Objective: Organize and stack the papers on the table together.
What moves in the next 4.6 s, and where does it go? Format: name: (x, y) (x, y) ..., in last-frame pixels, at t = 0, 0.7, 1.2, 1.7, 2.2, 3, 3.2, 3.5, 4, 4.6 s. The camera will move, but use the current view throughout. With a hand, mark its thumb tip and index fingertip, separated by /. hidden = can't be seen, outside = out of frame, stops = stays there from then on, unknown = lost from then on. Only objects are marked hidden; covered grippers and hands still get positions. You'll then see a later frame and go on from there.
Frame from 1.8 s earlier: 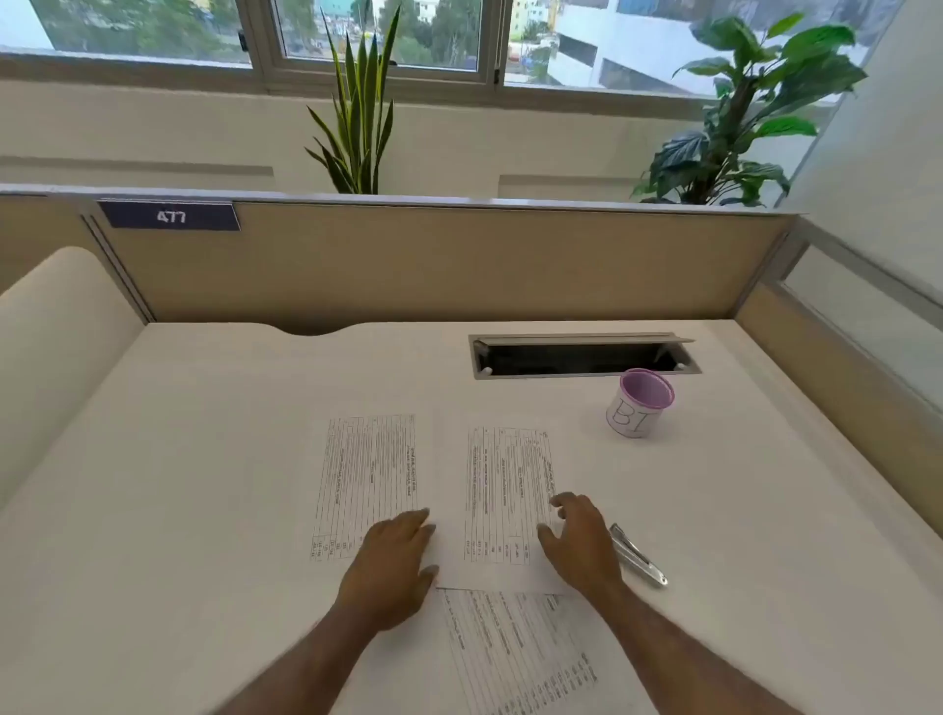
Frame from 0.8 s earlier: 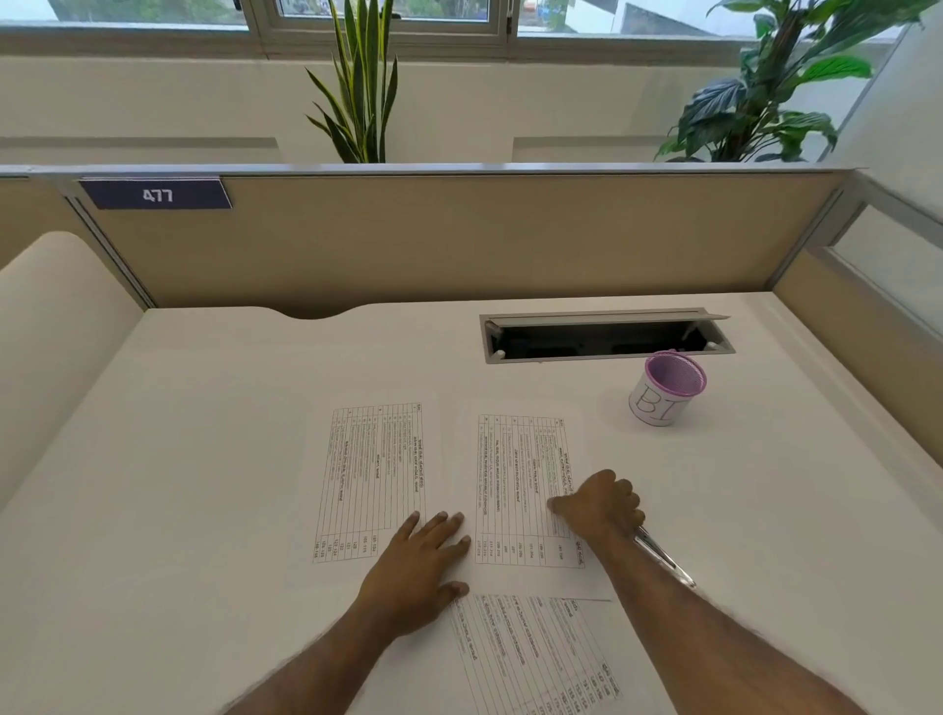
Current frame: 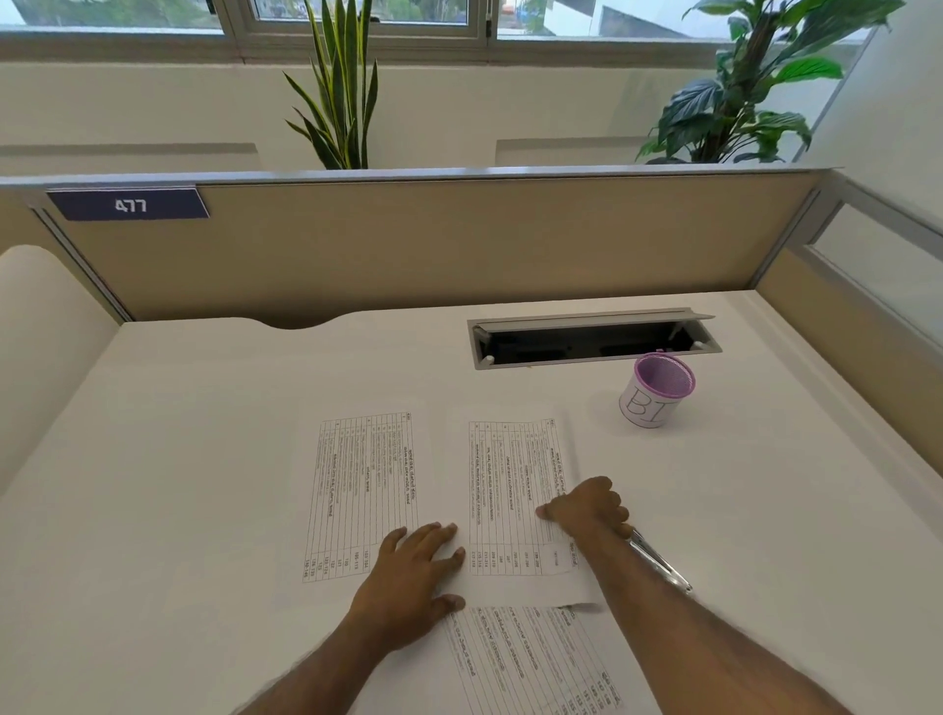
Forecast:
printed paper sheet: (520, 500) (514, 485) (509, 465) (435, 500) (414, 509) (362, 531) (353, 540) (335, 554) (383, 581) hidden
printed paper sheet: (361, 497) (361, 497) (365, 495) (342, 516) hidden hidden hidden hidden hidden hidden
printed paper sheet: (530, 662) (530, 662) (530, 662) (530, 662) (530, 662) (529, 623) (528, 624) (539, 612) (542, 563) (442, 595)
left hand: (464, 594)/(463, 540) (337, 495)/(283, 501) (349, 485)/(288, 492) (365, 502)/(300, 490) (347, 495)/(338, 490) (302, 528)/(299, 514) (289, 541)/(287, 523) (268, 554)/(268, 538) (317, 576)/(322, 553) (359, 574)/(361, 560)
right hand: (536, 513)/(591, 499) (554, 479)/(553, 470) (548, 469)/(542, 460) (474, 485)/(478, 476) (454, 495)/(468, 472) (496, 575)/(549, 540) (499, 577)/(547, 529) (548, 561)/(560, 542) (573, 519)/(567, 506) (474, 542)/(485, 527)

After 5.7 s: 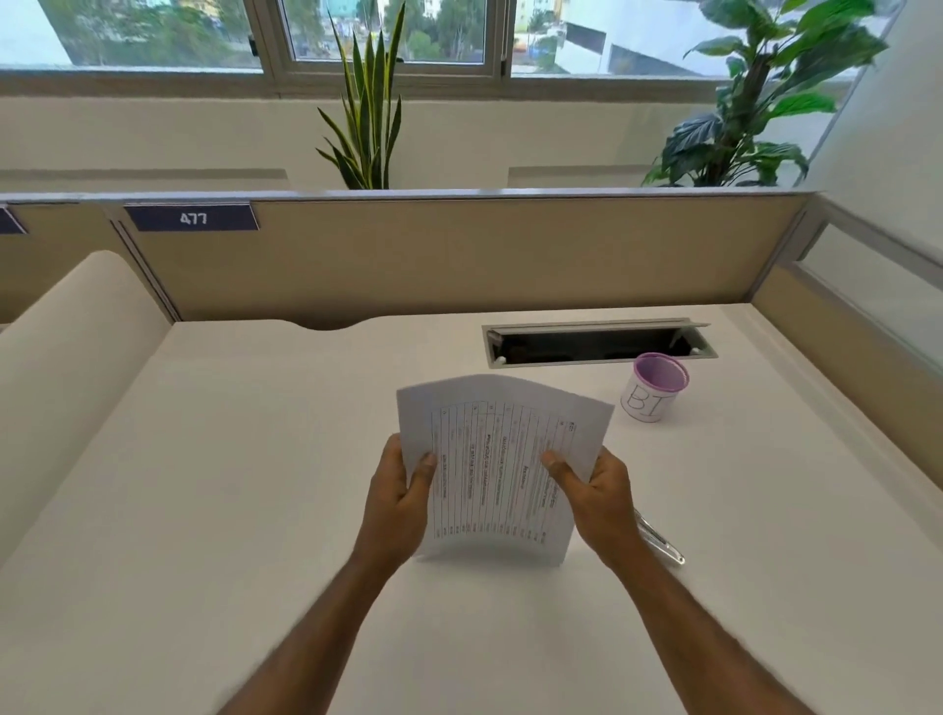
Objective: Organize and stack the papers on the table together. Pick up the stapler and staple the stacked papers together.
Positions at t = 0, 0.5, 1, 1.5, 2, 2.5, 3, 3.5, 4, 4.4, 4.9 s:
printed paper sheet: (495, 472) (483, 486) (480, 496) (500, 542) (480, 535) (472, 544) (470, 555) (468, 573) stops
silver and blue stapler: (659, 541) (659, 541) (659, 541) (652, 534) (646, 528) (625, 514) (579, 438) (564, 435) stops
left hand: (430, 454)/(436, 439) (421, 431)/(431, 445) (471, 419)/(474, 439) (503, 417)/(504, 433) (486, 417)/(486, 441) (479, 425)/(479, 450) (485, 430)/(484, 452) (490, 438)/(491, 457) (498, 443)/(499, 460) stops
right hand: (547, 455)/(550, 442) (587, 403)/(598, 395) (522, 384)/(516, 406) (552, 400)/(536, 426) (622, 551)/(651, 530) (612, 509)/(611, 507) (560, 457)/(546, 444) (531, 457)/(523, 438) (521, 461)/(518, 458) stops

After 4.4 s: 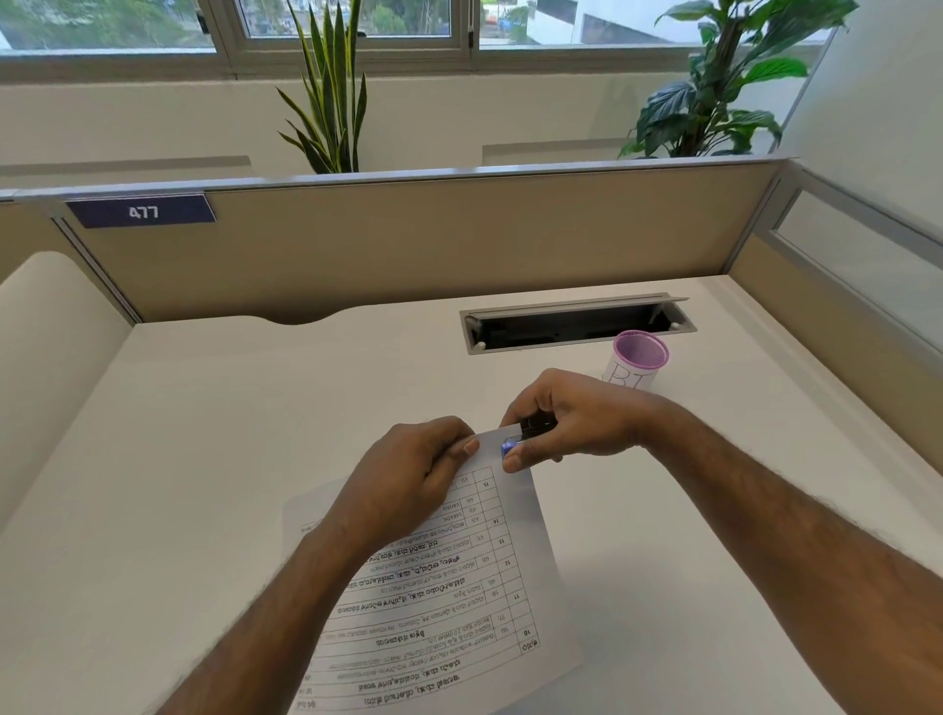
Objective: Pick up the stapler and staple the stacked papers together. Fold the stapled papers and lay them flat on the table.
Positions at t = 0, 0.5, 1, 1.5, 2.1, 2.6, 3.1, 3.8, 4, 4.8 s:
printed paper sheet: (432, 587) (438, 584) (443, 564) (463, 477) (477, 481) (480, 472) (466, 511) (429, 481) (436, 481) (400, 381)
silver and blue stapler: (533, 429) (534, 426) (594, 447) (624, 500) (641, 511) stops
left hand: (476, 437)/(478, 452) (478, 435)/(482, 450) (452, 418)/(462, 445) (426, 399)/(447, 419) (429, 399)/(455, 417) (441, 403)/(471, 410) (457, 394)/(469, 382) (481, 417)/(432, 360) (359, 366)/(317, 362) (361, 352)/(367, 369)
right hand: (499, 454)/(499, 452) (500, 450)/(502, 448) (567, 464)/(577, 443) (612, 514)/(614, 496) (636, 389)/(637, 369) (451, 375)/(454, 387) (460, 444)/(471, 381) (538, 395)/(499, 374) (540, 396)/(505, 374) (369, 515)/(431, 424)

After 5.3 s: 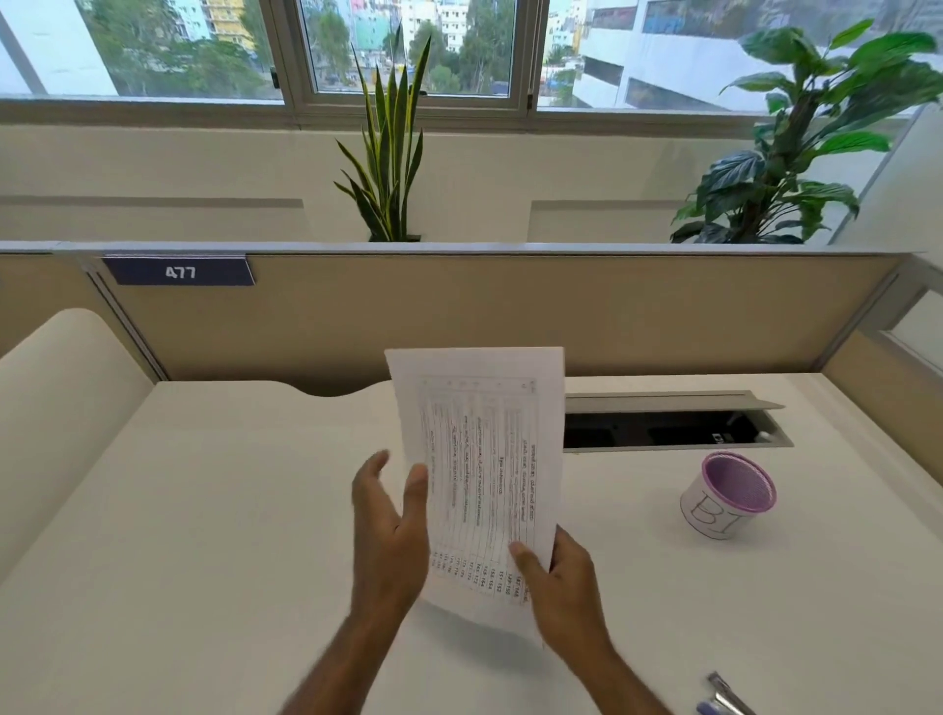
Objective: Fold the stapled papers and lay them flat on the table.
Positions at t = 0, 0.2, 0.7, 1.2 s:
printed paper sheet: (479, 479) (466, 468) (449, 461) (451, 465)
left hand: (421, 463)/(386, 445) (386, 514)/(391, 494) (383, 491)/(383, 474) (400, 499)/(389, 479)
right hand: (516, 544)/(510, 519) (503, 519)/(499, 493) (492, 490)/(502, 467) (481, 504)/(494, 477)

